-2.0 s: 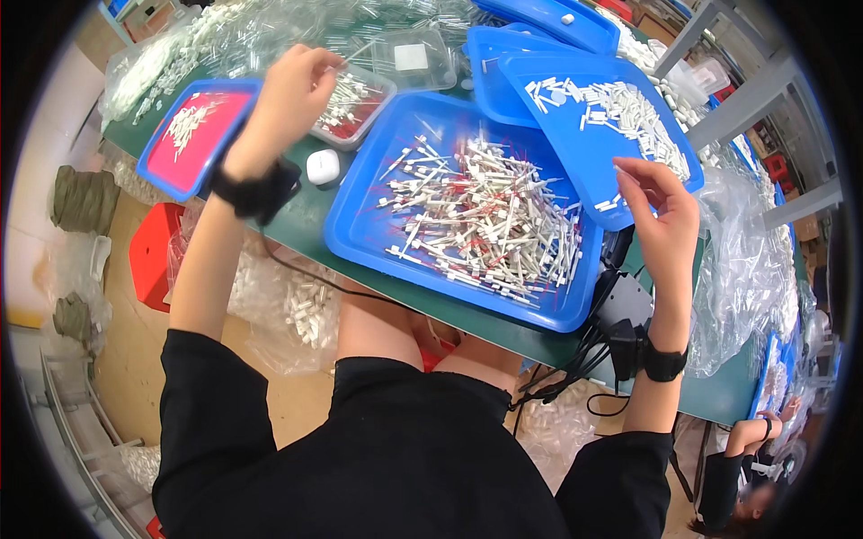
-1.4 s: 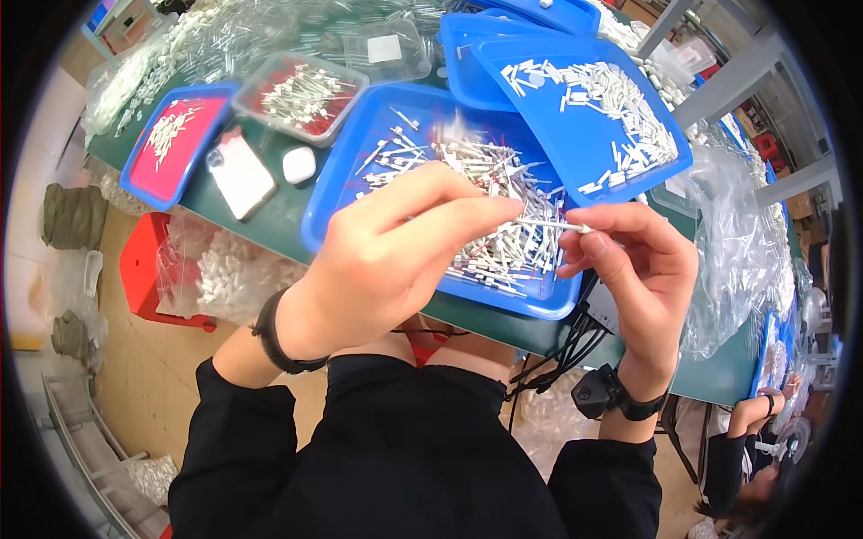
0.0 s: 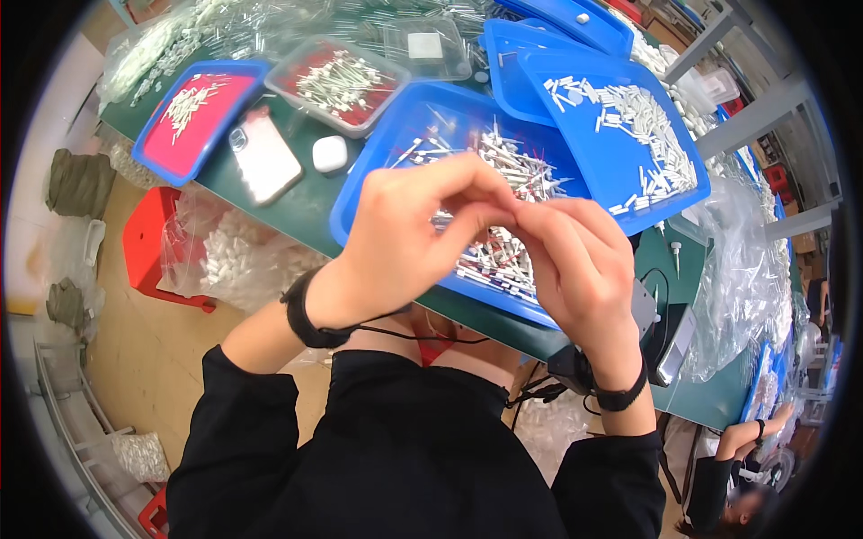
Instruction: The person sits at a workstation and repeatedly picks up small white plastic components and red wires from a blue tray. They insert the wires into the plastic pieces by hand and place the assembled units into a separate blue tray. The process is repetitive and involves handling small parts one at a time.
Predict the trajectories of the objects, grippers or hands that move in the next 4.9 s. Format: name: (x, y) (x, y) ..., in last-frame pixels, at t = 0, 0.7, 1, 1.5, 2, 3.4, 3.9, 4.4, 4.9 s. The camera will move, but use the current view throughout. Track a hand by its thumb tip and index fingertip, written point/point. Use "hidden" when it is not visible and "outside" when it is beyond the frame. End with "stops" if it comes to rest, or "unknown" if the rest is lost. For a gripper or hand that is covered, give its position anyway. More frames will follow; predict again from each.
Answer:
white stem with red wire: hidden hidden hidden (566, 181) (581, 234) (531, 224) hidden hidden hidden
small white plastic sleeve: hidden hidden (617, 132) (584, 207) (604, 242) (545, 228) hidden hidden hidden
left hand: (493, 207)/(500, 198) (333, 70)/(341, 71) (327, 44)/(339, 33) (506, 177)/(541, 163) (524, 222)/(565, 214) (505, 218)/(526, 209) (336, 65)/(348, 55) (348, 19)/outside (492, 216)/(529, 195)
right hand: (528, 239)/(520, 213) (604, 139)/(593, 124) (630, 138)/(623, 132) (589, 214)/(594, 176) (611, 254)/(610, 233) (537, 242)/(548, 203) (608, 168)/(606, 141) (628, 164)/(621, 147) (632, 155)/(632, 146)

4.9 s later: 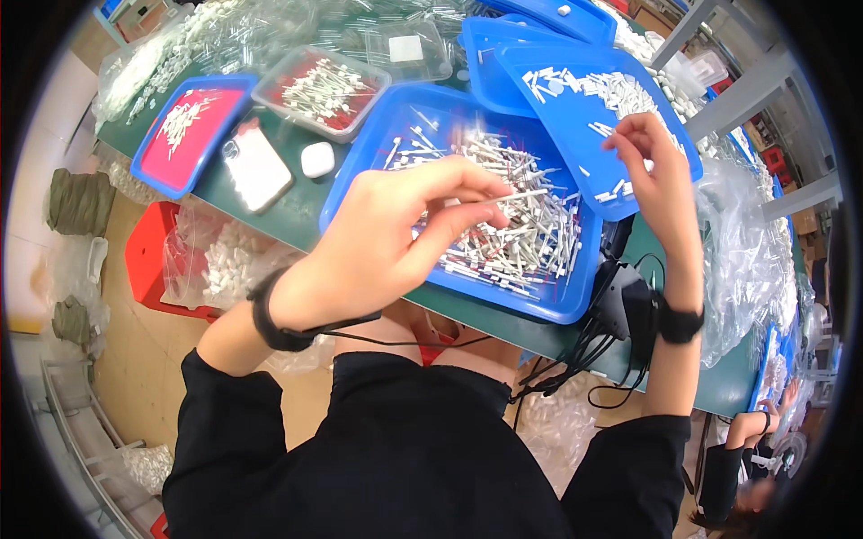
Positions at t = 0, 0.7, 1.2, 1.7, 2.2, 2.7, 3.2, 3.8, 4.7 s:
white stem with red wire: (515, 197) (534, 241) (505, 241) (509, 252) hidden hidden hidden hidden hidden
small white plastic sleeve: (614, 135) (545, 247) (529, 244) (518, 252) hidden hidden hidden hidden hidden
white stem with red wire: hidden hidden hidden hidden hidden hidden (473, 96) (542, 204) (549, 230)
small white plastic sleeve: hidden hidden hidden hidden hidden hidden hidden (614, 190) (603, 223)
left hand: (468, 206)/(504, 184) (498, 238)/(526, 227) (480, 233)/(498, 224) (484, 246)/(493, 236) (360, 96)/(363, 76) (341, 76)/(344, 66) (428, 104)/(443, 91) (499, 227)/(511, 200) (500, 233)/(516, 217)
right hand: (618, 141)/(617, 131) (564, 258)/(555, 239) (539, 253)/(544, 240) (525, 263)/(528, 240) (606, 176)/(613, 151) (602, 184)/(601, 166) (613, 183)/(620, 175) (617, 190)/(616, 178) (610, 230)/(603, 210)

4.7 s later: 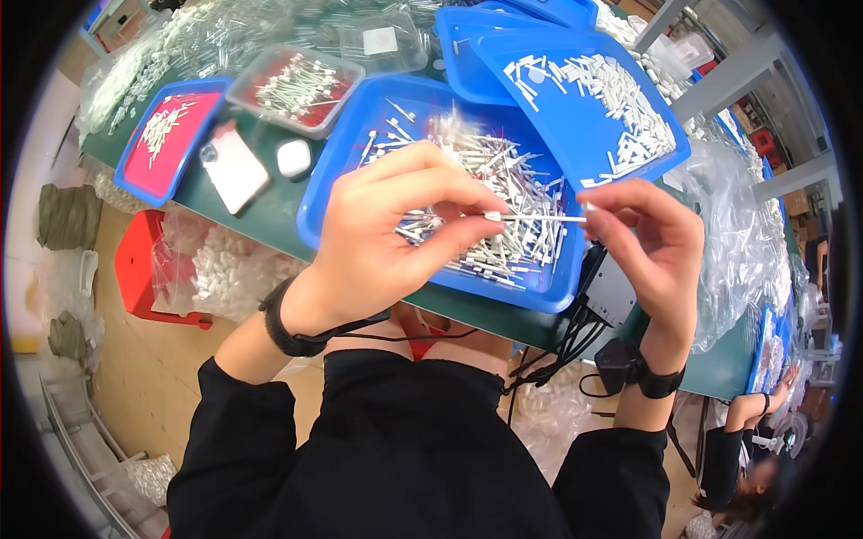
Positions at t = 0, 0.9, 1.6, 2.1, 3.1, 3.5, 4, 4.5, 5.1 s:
white stem with red wire: (530, 218) (514, 239) (497, 198) (476, 151) hidden hidden hidden hidden hidden
small white plastic sleeve: (588, 209) (539, 239) (506, 205) hidden hidden hidden hidden hidden hidden
white stem with red wire: hidden hidden hidden hidden (310, 57) (389, 119) (455, 186) (487, 200) (513, 232)
small white plastic sleeve: hidden hidden hidden hidden hidden hidden hidden (594, 115) (575, 246)
left hand: (478, 224)/(493, 207) (492, 243)/(508, 228) (466, 216)/(462, 176) (417, 159)/(421, 137) (301, 58)/(308, 44) (379, 116)/(398, 86) (449, 190)/(461, 152) (463, 210)/(454, 175) (470, 239)/(457, 215)
right hand: (596, 217)/(588, 196) (554, 243)/(558, 231) (499, 217)/(507, 199) (480, 174)/(486, 158) (548, 96)/(537, 78) (564, 120)/(548, 103) (547, 111)/(535, 97) (606, 122)/(598, 102) (575, 263)/(568, 232)

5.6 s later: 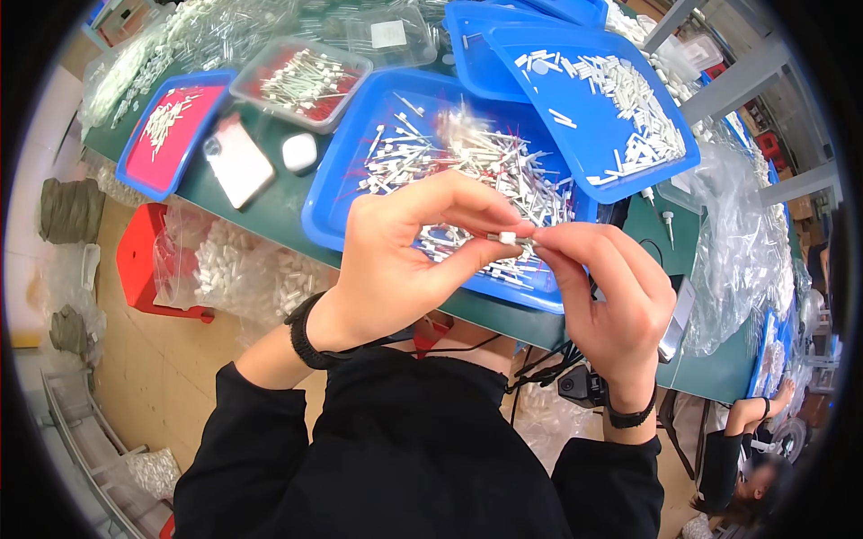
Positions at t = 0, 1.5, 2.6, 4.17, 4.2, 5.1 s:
white stem with red wire: (510, 239) (502, 261) hidden hidden hidden hidden
small white plastic sleeve: (531, 241) (529, 262) hidden hidden hidden hidden
white stem with red wire: hidden hidden (322, 81) (545, 236) (542, 234) (521, 246)
small white plastic sleeve: hidden hidden (560, 122) (579, 231) (581, 232) (537, 248)
left hand: (487, 241)/(504, 216) (471, 267)/(482, 252) (324, 87)/(328, 78) (490, 234)/(522, 218) (489, 234)/(521, 216) (504, 244)/(520, 229)
right hand: (550, 246)/(553, 234) (540, 263)/(535, 249) (576, 129)/(578, 122) (581, 244)/(576, 225) (583, 244)/(579, 226) (543, 254)/(549, 245)

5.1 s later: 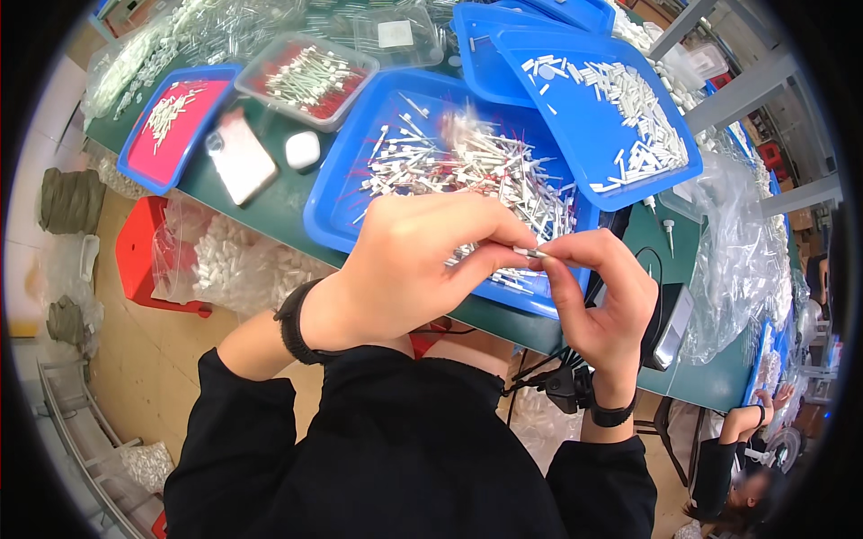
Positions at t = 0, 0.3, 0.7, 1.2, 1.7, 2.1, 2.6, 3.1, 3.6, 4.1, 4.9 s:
white stem with red wire: (525, 252) (510, 241) hidden hidden hidden hidden hidden hidden hidden hidden hidden
white stem with red wire: hidden hidden hidden hidden (431, 96) (470, 217) (500, 249) (490, 252) (492, 264) (495, 267) hidden
small white plastic sleeve: hidden hidden hidden (560, 116) (556, 108) (560, 157) (556, 286) (556, 284) (534, 278) (510, 271) hidden
left hand: (508, 249)/(525, 236) (486, 231)/(503, 223) (397, 102)/(406, 81) (328, 75)/(337, 66) (419, 111)/(436, 77) (462, 230)/(462, 178) (485, 252)/(471, 222) (477, 257)/(459, 231) (485, 268)/(474, 246) (472, 270)/(486, 255) (343, 110)/(341, 83)
right hand: (546, 260)/(553, 252) (531, 255)/(530, 235) (485, 178)/(504, 138) (561, 129)/(546, 106) (554, 112)/(545, 98) (609, 174)/(596, 141) (560, 299)/(568, 256) (558, 298)/(565, 260) (542, 290)/(547, 258) (522, 273)/(527, 266) (596, 117)/(591, 89)

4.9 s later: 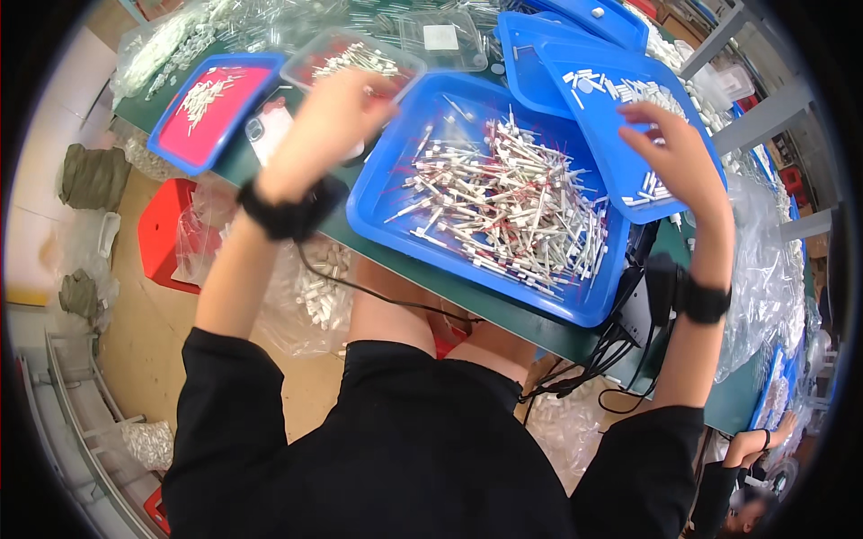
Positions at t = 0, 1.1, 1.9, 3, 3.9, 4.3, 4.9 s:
white stem with red wire: hidden (403, 37) (561, 266) (541, 280) hidden hidden hidden
small white plastic sleeve: hidden (615, 108) (574, 268) (555, 284) hidden hidden hidden
small white plastic sleeve: hidden hidden hidden hidden hidden (594, 105) (602, 158)
left hand: (389, 109)/(387, 83) (389, 23)/(399, 14) (538, 265)/(549, 257) (522, 281)/(541, 266) (450, 123)/(448, 116) (437, 134)/(443, 125) (459, 154)/(461, 140)
right hand: (627, 133)/(624, 106) (625, 126)/(619, 110) (578, 277)/(573, 255) (558, 289)/(566, 279) (559, 163)/(572, 153) (600, 113)/(603, 101) (626, 169)/(615, 136)

